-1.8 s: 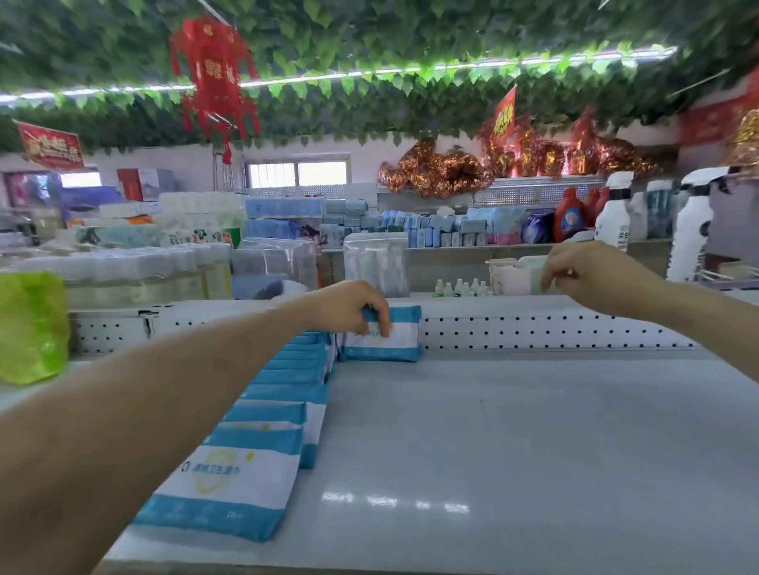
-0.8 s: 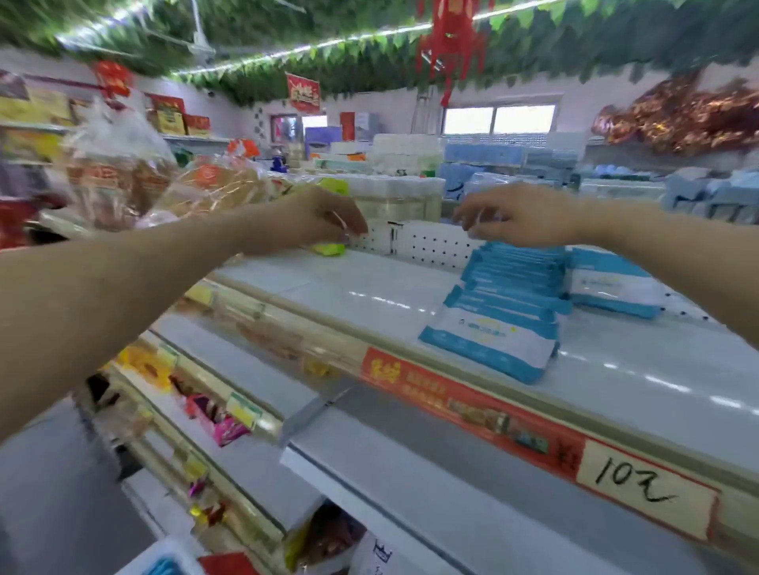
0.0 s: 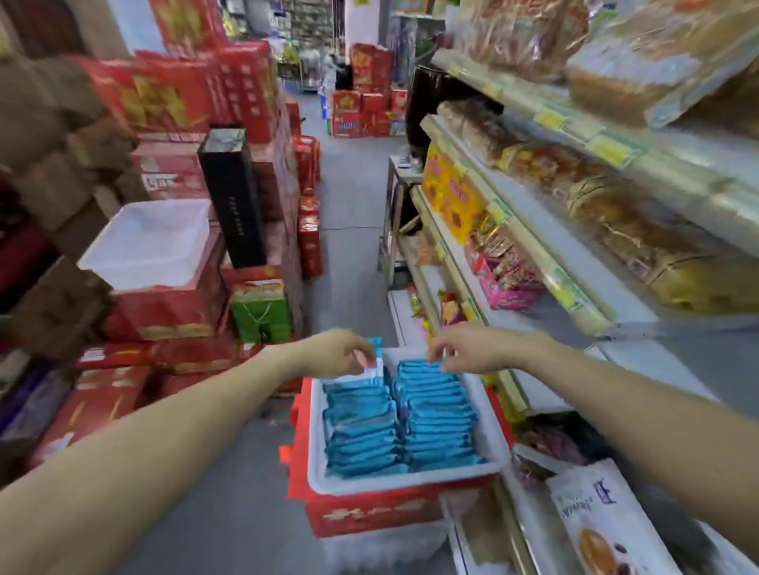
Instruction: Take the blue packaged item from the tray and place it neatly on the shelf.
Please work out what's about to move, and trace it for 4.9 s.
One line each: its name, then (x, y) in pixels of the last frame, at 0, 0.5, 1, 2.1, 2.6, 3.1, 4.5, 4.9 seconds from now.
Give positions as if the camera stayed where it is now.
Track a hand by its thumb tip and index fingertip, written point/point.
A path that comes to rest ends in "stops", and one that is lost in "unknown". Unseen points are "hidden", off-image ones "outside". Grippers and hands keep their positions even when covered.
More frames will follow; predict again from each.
blue and white wipes pack: (369, 360) (362, 363) (318, 331) (274, 279) (534, 65) outside hidden hidden
blue and white wipes pack: hidden hidden (352, 360) (379, 320) (725, 104) hidden hidden hidden
left hand: (352, 367)/(365, 365) (345, 374)/(362, 374) (312, 335)/(330, 341) (277, 283)/(299, 283) (504, 89)/(540, 92) outside unknown
right hand: (441, 363)/(432, 362) (438, 390)/(426, 390) (388, 351)/(373, 355) (397, 308)/(367, 326) (746, 119)/(686, 114) unknown

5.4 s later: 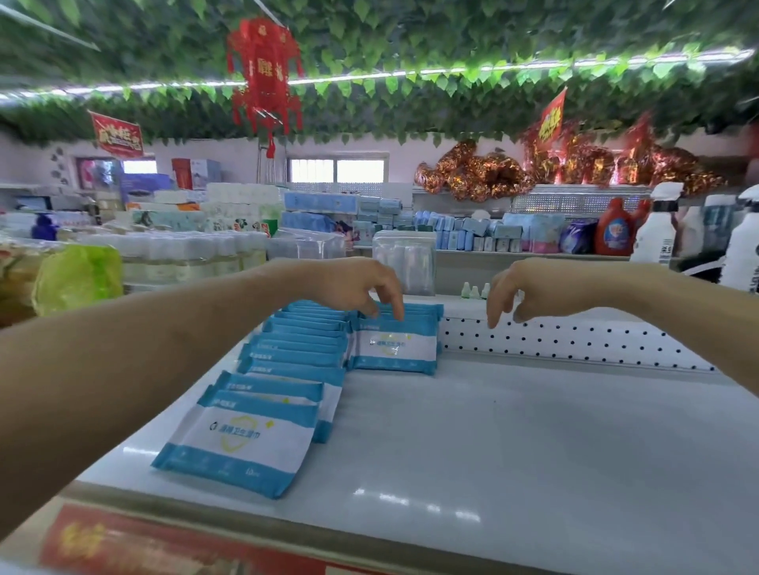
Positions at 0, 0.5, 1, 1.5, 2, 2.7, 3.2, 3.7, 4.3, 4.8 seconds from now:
left hand: (375, 313)/(397, 319) (175, 312)/(211, 310) outside unknown
right hand: (513, 320)/(488, 327) (323, 304)/(299, 315) outside outside outside outside unknown

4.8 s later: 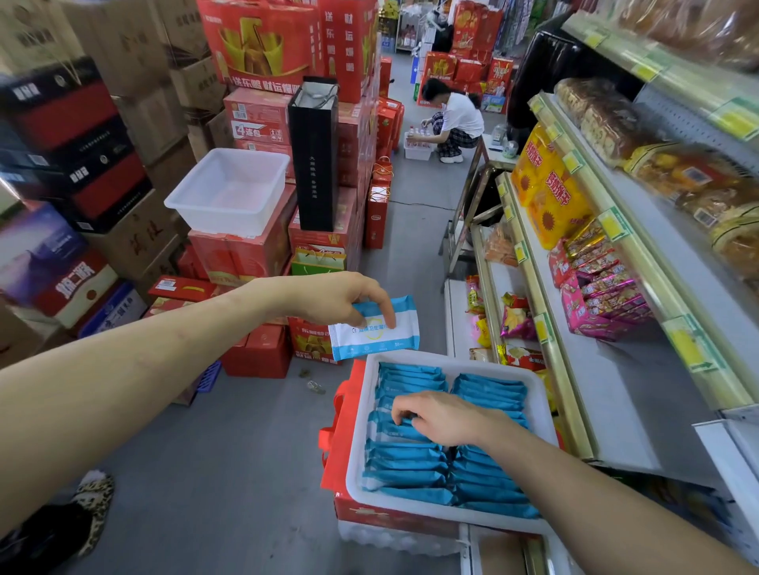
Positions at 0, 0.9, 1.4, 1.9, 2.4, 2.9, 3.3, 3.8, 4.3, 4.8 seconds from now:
blue and white wipes pack: (375, 328) (387, 291) (691, 136) hidden hidden hidden hidden hidden hidden hidden
blue and white wipes pack: (395, 424) (467, 358) outside hidden hidden hidden hidden hidden hidden hidden
left hand: (366, 321)/(393, 322) (382, 284)/(411, 290) (675, 127)/(733, 140) unknown
right hand: (421, 417)/(402, 426) (479, 357)/(452, 360) outside unknown

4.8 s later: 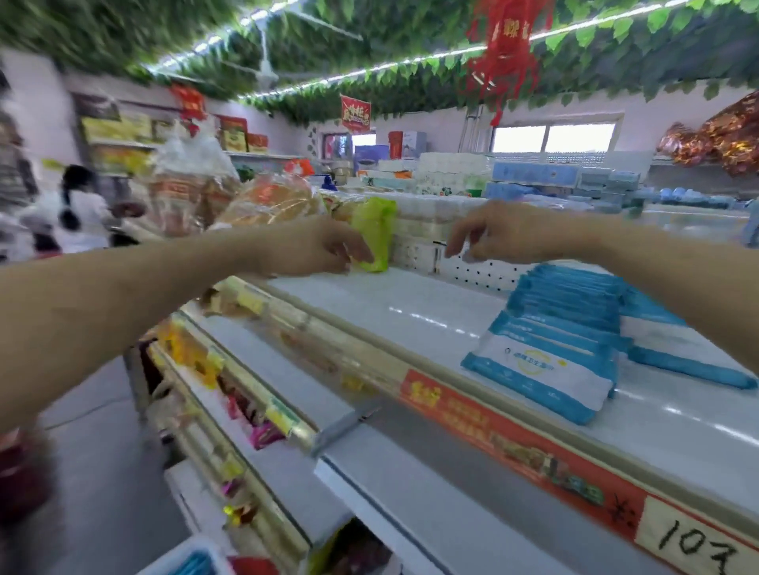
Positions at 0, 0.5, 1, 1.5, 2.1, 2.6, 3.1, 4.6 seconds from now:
left hand: (342, 264)/(368, 260) outside outside outside outside outside outside outside
right hand: (462, 259)/(449, 259) (141, 428)/(123, 433) outside outside outside outside outside outside

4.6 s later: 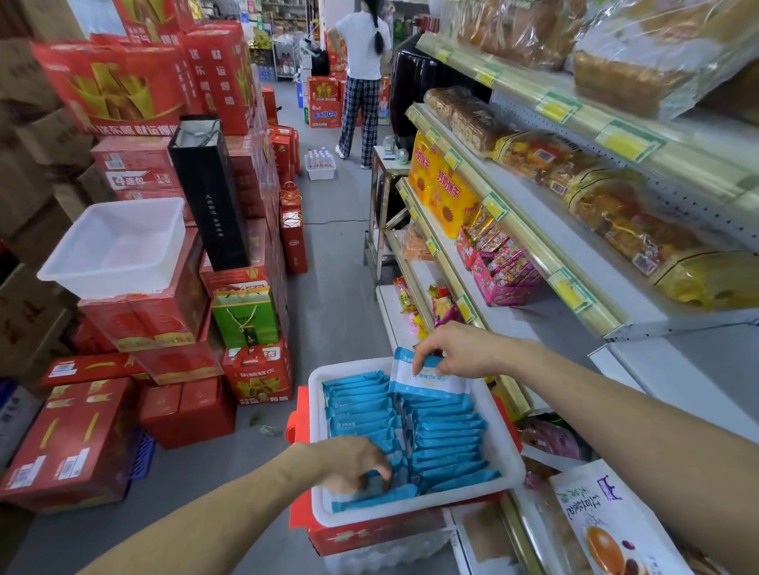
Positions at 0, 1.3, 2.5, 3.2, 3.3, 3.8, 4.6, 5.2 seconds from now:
blue and white wipes pack: (429, 376) outside hidden hidden hidden hidden hidden hidden
blue and white wipes pack: (375, 481) outside hidden hidden hidden hidden hidden hidden
left hand: (364, 475)/(387, 480) outside unknown
right hand: (436, 370)/(415, 371) outside unknown

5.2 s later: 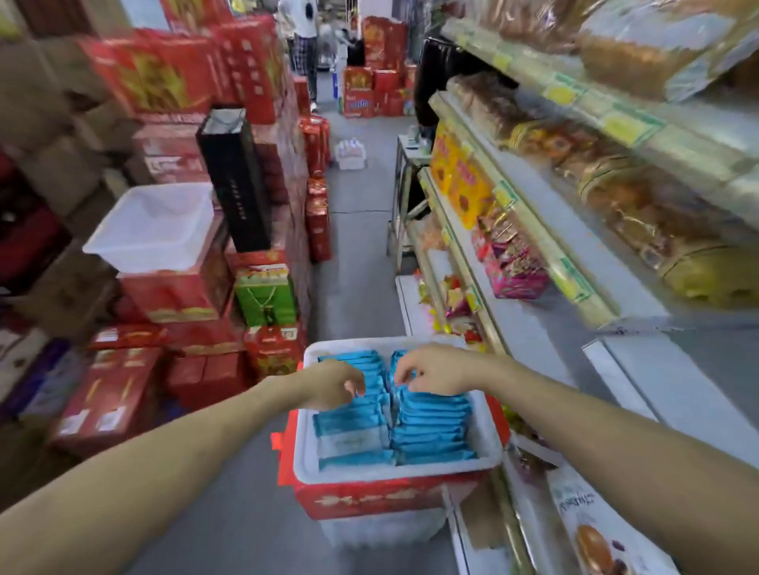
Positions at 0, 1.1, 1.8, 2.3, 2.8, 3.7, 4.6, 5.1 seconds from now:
blue and white wipes pack: (353, 443) (356, 445) (270, 333) (235, 357) (273, 333) outside hidden hidden
blue and white wipes pack: hidden hidden (349, 436) (346, 445) (357, 379) outside hidden hidden
left hand: (345, 390)/(358, 393) (340, 444)/(366, 452) (265, 332)/(290, 333) (233, 353)/(259, 354) (274, 330)/(300, 329) outside unknown
right hand: (413, 381)/(400, 384) (400, 397)/(389, 401) (366, 404)/(348, 415) (362, 435)/(344, 445) (375, 373)/(349, 378) unknown

